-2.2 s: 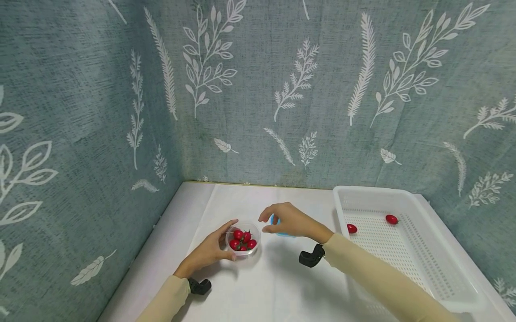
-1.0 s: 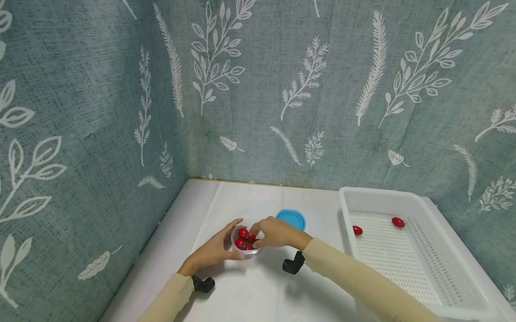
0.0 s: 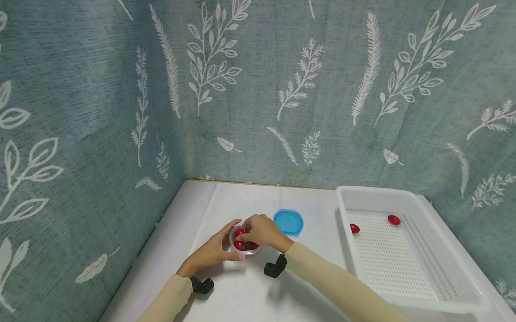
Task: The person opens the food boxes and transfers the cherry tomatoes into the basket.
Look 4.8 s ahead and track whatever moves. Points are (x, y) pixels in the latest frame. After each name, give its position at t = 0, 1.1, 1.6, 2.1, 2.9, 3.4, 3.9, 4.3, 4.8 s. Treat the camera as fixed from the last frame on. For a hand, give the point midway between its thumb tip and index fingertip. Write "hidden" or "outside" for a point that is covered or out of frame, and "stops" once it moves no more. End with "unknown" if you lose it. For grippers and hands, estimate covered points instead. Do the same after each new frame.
red cherry tomato: (239, 233) (246, 225) (265, 212) (296, 203) (341, 199) (367, 208) (381, 219) (386, 226) (383, 243)
right hand: (233, 235) (239, 227) (257, 214) (287, 204) (332, 201) (357, 211) (372, 221) (379, 226) (379, 224)

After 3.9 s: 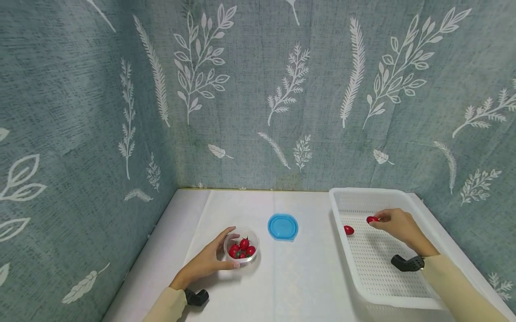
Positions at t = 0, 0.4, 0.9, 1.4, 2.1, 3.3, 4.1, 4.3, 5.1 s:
red cherry tomato: (373, 219) (378, 227) (376, 243) stops
right hand: (365, 222) (372, 227) (372, 224) (349, 214) (317, 212) (260, 232) (239, 247) (237, 249) (233, 248)

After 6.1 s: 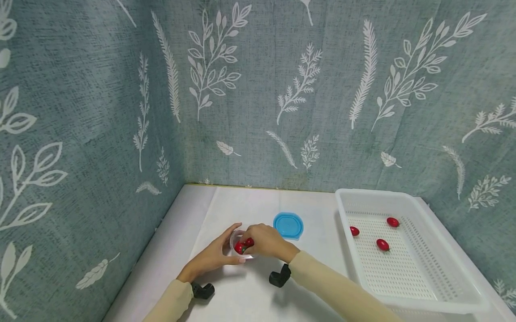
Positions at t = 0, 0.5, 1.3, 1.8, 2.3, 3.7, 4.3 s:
red cherry tomato: (245, 248) (244, 246) (250, 234) (266, 223) (296, 214) (373, 220) (373, 230)
right hand: (236, 250) (233, 249) (244, 235) (259, 225) (287, 216) (363, 219) (366, 219)

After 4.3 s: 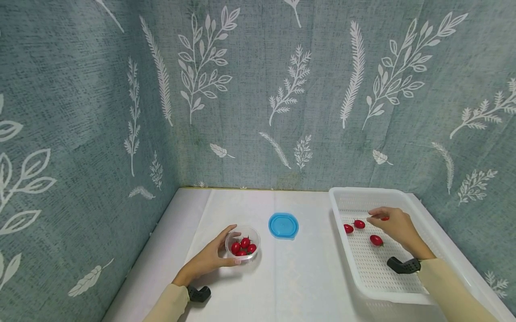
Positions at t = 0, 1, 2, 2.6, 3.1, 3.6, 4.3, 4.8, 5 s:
right hand: (359, 216) (311, 212) (255, 230) (237, 240) (232, 245) (230, 249) (234, 253) stops

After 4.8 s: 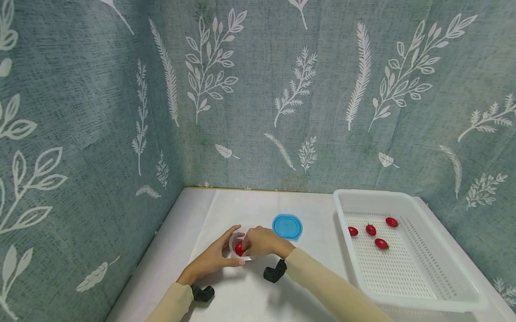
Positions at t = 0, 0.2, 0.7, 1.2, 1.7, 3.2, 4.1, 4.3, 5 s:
red cherry tomato: hidden hidden (243, 245) (244, 243) (258, 231) (345, 217) (371, 230) (372, 233) (359, 256)
right hand: (237, 254) (236, 254) (234, 253) (236, 246) (251, 232) (336, 218) (359, 231) stops

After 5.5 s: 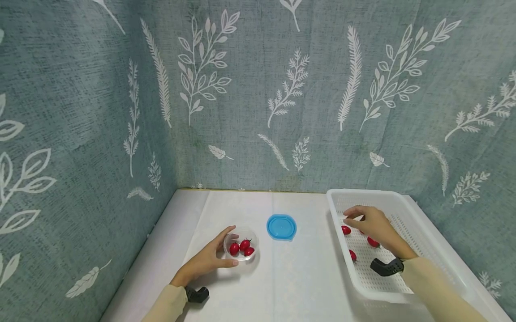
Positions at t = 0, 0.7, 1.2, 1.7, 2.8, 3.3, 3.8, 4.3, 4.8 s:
right hand: (336, 219) (304, 213) (272, 220) (250, 233) (236, 248) (234, 248) (233, 250) (231, 252) (228, 252)

